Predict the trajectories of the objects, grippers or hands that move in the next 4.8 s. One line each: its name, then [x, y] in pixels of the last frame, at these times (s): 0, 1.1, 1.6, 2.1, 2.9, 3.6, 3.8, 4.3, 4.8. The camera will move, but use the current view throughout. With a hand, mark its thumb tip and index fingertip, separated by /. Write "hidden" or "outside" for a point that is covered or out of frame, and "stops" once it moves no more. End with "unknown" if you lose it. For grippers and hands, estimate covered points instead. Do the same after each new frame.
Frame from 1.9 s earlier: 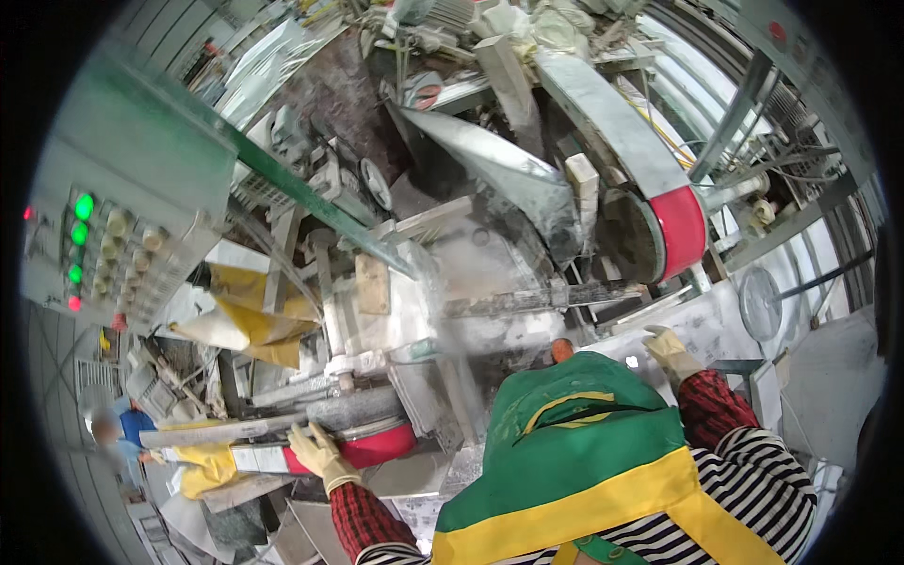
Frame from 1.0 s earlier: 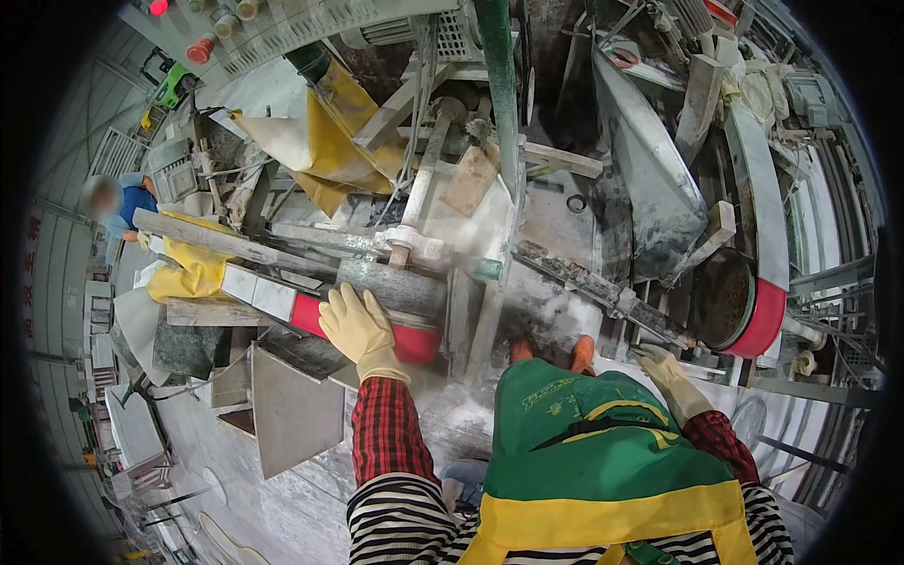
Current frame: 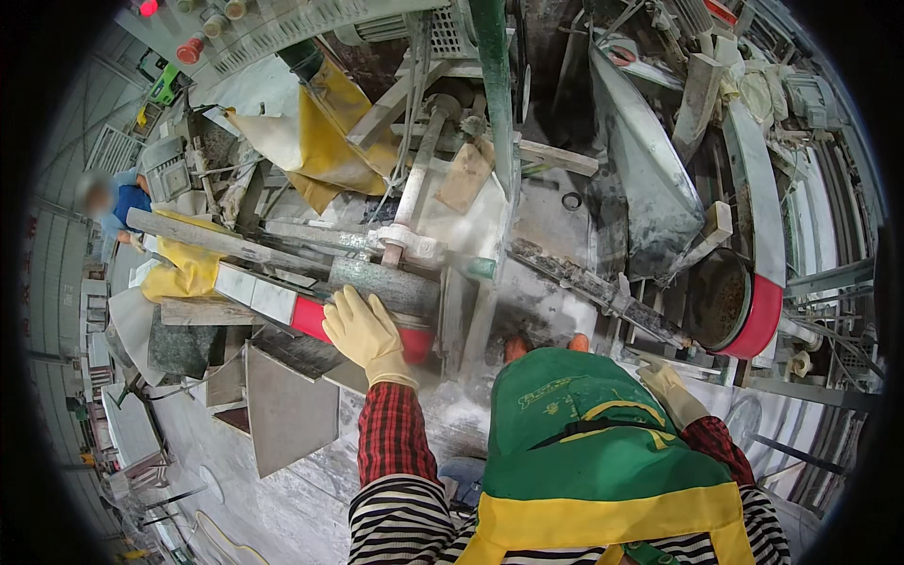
small white marble tile: [274, 301] [274, 301] [281, 299] [282, 309] [382, 337] [744, 278] [759, 277] [760, 271] [766, 266]
left hand: [373, 297]/[350, 289] [384, 303]/[357, 292] [306, 293]/[280, 297] [305, 302]/[283, 297] [401, 355]/[371, 323] [567, 325]/[569, 288] [533, 326]/[527, 297] [489, 318]/[483, 295] [360, 275]/[350, 259]
right hand: [640, 372]/[640, 358] [636, 372]/[635, 359] [636, 364]/[631, 349] [631, 365]/[628, 350] [602, 339]/[597, 325] [731, 278]/[751, 287] [751, 276]/[768, 288] [762, 282]/[769, 287] [691, 303]/[689, 293]

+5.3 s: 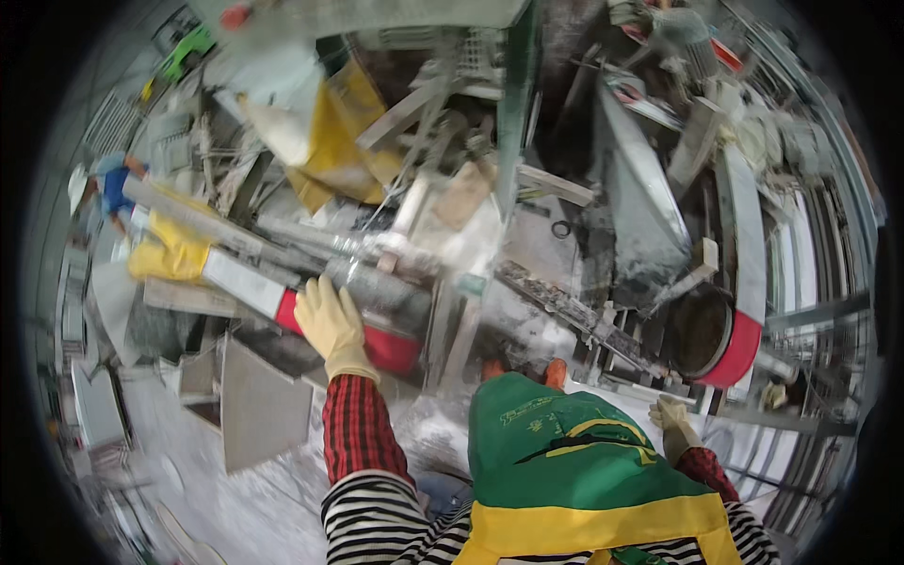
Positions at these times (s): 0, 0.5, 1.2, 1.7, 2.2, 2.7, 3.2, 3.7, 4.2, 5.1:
small white marble tile: [263, 294] [263, 294] [263, 294] [263, 294] [263, 294] [263, 294] [276, 293] [276, 301] [311, 332] [745, 309]
left hand: [345, 291]/[328, 279] [349, 293]/[331, 284] [357, 296]/[336, 283] [364, 299]/[342, 285] [371, 301]/[348, 287] [378, 305]/[355, 290] [314, 282]/[276, 288] [312, 292]/[284, 296] [332, 327]/[308, 320] [580, 344]/[574, 328]
right hand: [657, 397]/[655, 392] [596, 360]/[594, 346] [621, 388]/[619, 377] [623, 393]/[621, 382] [621, 392]/[620, 381] [622, 393]/[622, 383] [613, 380]/[613, 367] [616, 389]/[617, 376] [581, 371]/[582, 366] [730, 310]/[742, 311]

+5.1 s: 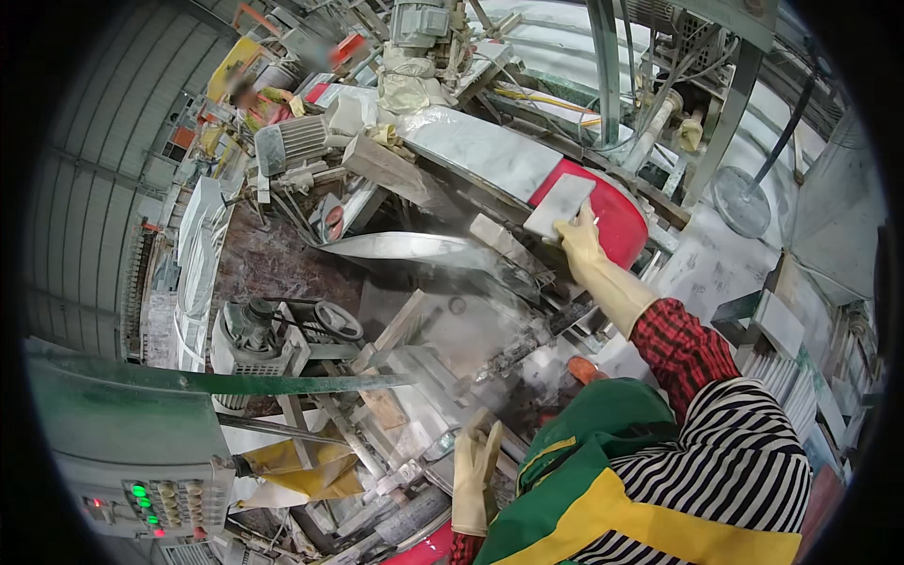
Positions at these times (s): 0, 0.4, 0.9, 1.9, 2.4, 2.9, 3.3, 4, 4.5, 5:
small white marble tile: [559, 206] [562, 185] [547, 186] hidden hidden hidden hidden hidden hidden hidden
left hand: [502, 428]/[492, 418] [502, 454]/[490, 441] [461, 476]/[448, 467] [393, 539]/[381, 543] [396, 538]/[387, 543] [397, 535]/[386, 540] [400, 533]/[387, 538] [407, 529]/[390, 536] [412, 525]/[394, 533] [425, 520]/[400, 529]
right hand: [555, 225]/[568, 199] [553, 202]/[582, 189] [571, 199]/[567, 187] [556, 365]/[545, 358] [595, 354]/[587, 344] [594, 355]/[586, 344] [596, 356]/[589, 344] [596, 359]/[589, 350] [598, 360]/[590, 350] [589, 364]/[581, 355]

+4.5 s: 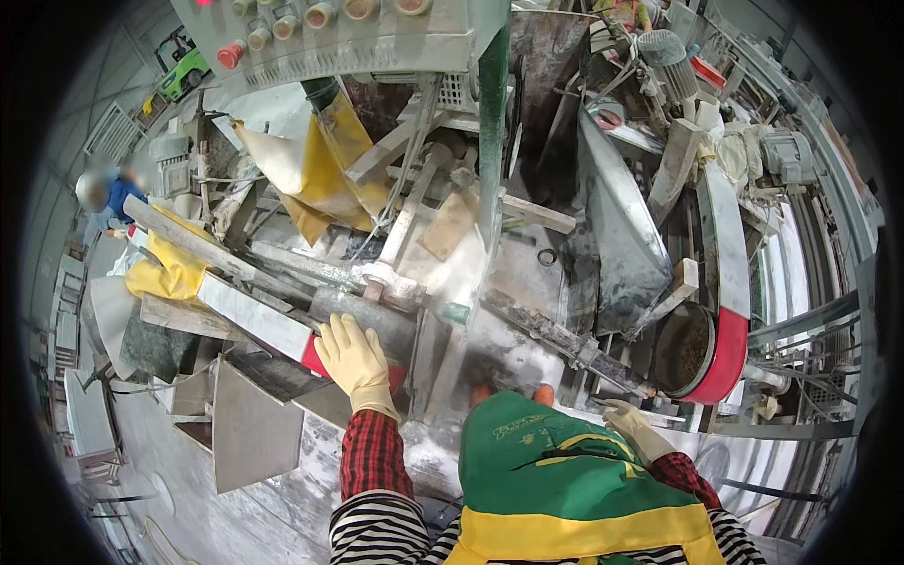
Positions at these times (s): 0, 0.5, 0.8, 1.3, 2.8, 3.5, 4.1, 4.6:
small white marble tile: [292, 339] [292, 339] [292, 339] [283, 331] [658, 332] [712, 358] [726, 343] [731, 321]
left hand: [370, 332]/[347, 317] [382, 342]/[355, 320] [383, 347]/[360, 323] [328, 326]/[294, 316] [426, 337]/[412, 297] [365, 346]/[335, 323] [364, 356]/[334, 331] [369, 355]/[339, 329]
right hand: [607, 414]/[605, 403] [594, 408]/[591, 396] [587, 408]/[585, 397] [598, 411]/[596, 401] [657, 344]/[669, 331] [708, 367]/[720, 360] [719, 348]/[732, 346] [724, 324]/[732, 323]

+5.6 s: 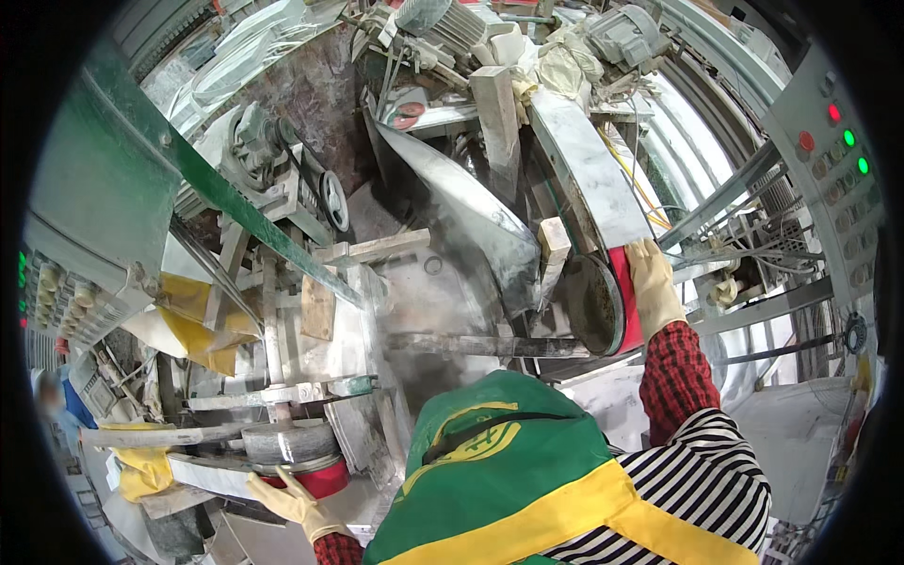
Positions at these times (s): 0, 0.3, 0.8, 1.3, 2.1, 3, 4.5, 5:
small white marble tile: [242, 484] [220, 480] [220, 486] [396, 343] [633, 250] [629, 244] hidden hidden
white marble tile: hidden hidden hidden [223, 497] hidden hidden [628, 263] [639, 268]
left hand: [276, 470]/[250, 475] [238, 457]/[220, 472] [251, 469]/[232, 470] [407, 370]/[382, 331] [392, 377]/[381, 349] [248, 429]/[227, 423] [510, 351]/[527, 305] [426, 364]/[419, 337]
right hand: [642, 248]/[646, 234] [604, 254]/[608, 241] [532, 321]/[531, 307] [414, 360]/[410, 330] [621, 255]/[642, 254] [590, 313]/[595, 303] [596, 278]/[634, 269] [616, 280]/[648, 271]

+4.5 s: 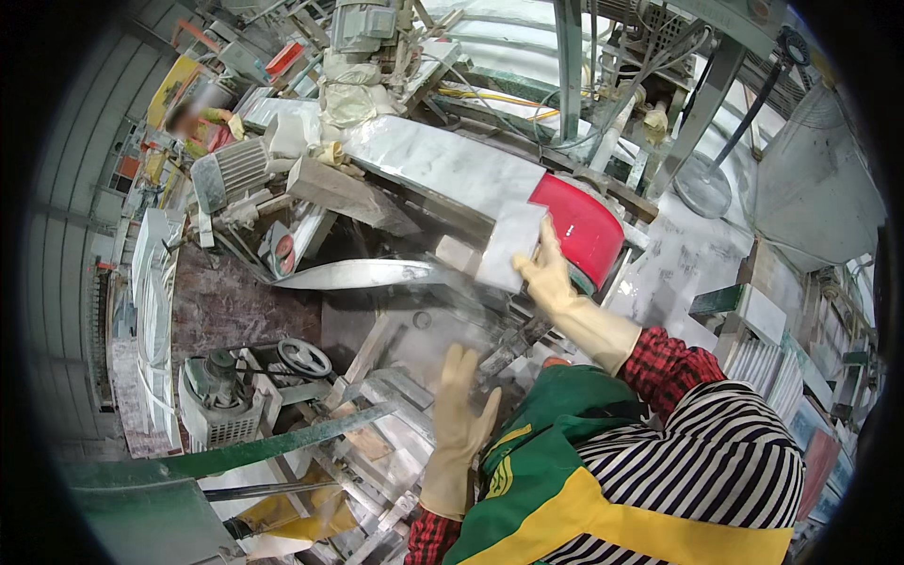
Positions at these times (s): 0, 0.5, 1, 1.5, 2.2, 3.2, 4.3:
white marble tile: [511, 246] [547, 206] [523, 200] [523, 200] hidden hidden hidden
left hand: [490, 391]/[466, 353] [450, 437]/[431, 419] [413, 479]/[395, 469] outside outside outside [425, 498]/[381, 491]
right hand: [511, 263]/[541, 216] [543, 227]/[564, 189] [534, 257]/[540, 224] [496, 344]/[482, 321] [474, 363]/[457, 342] [565, 347]/[558, 332] [435, 428]/[424, 409]

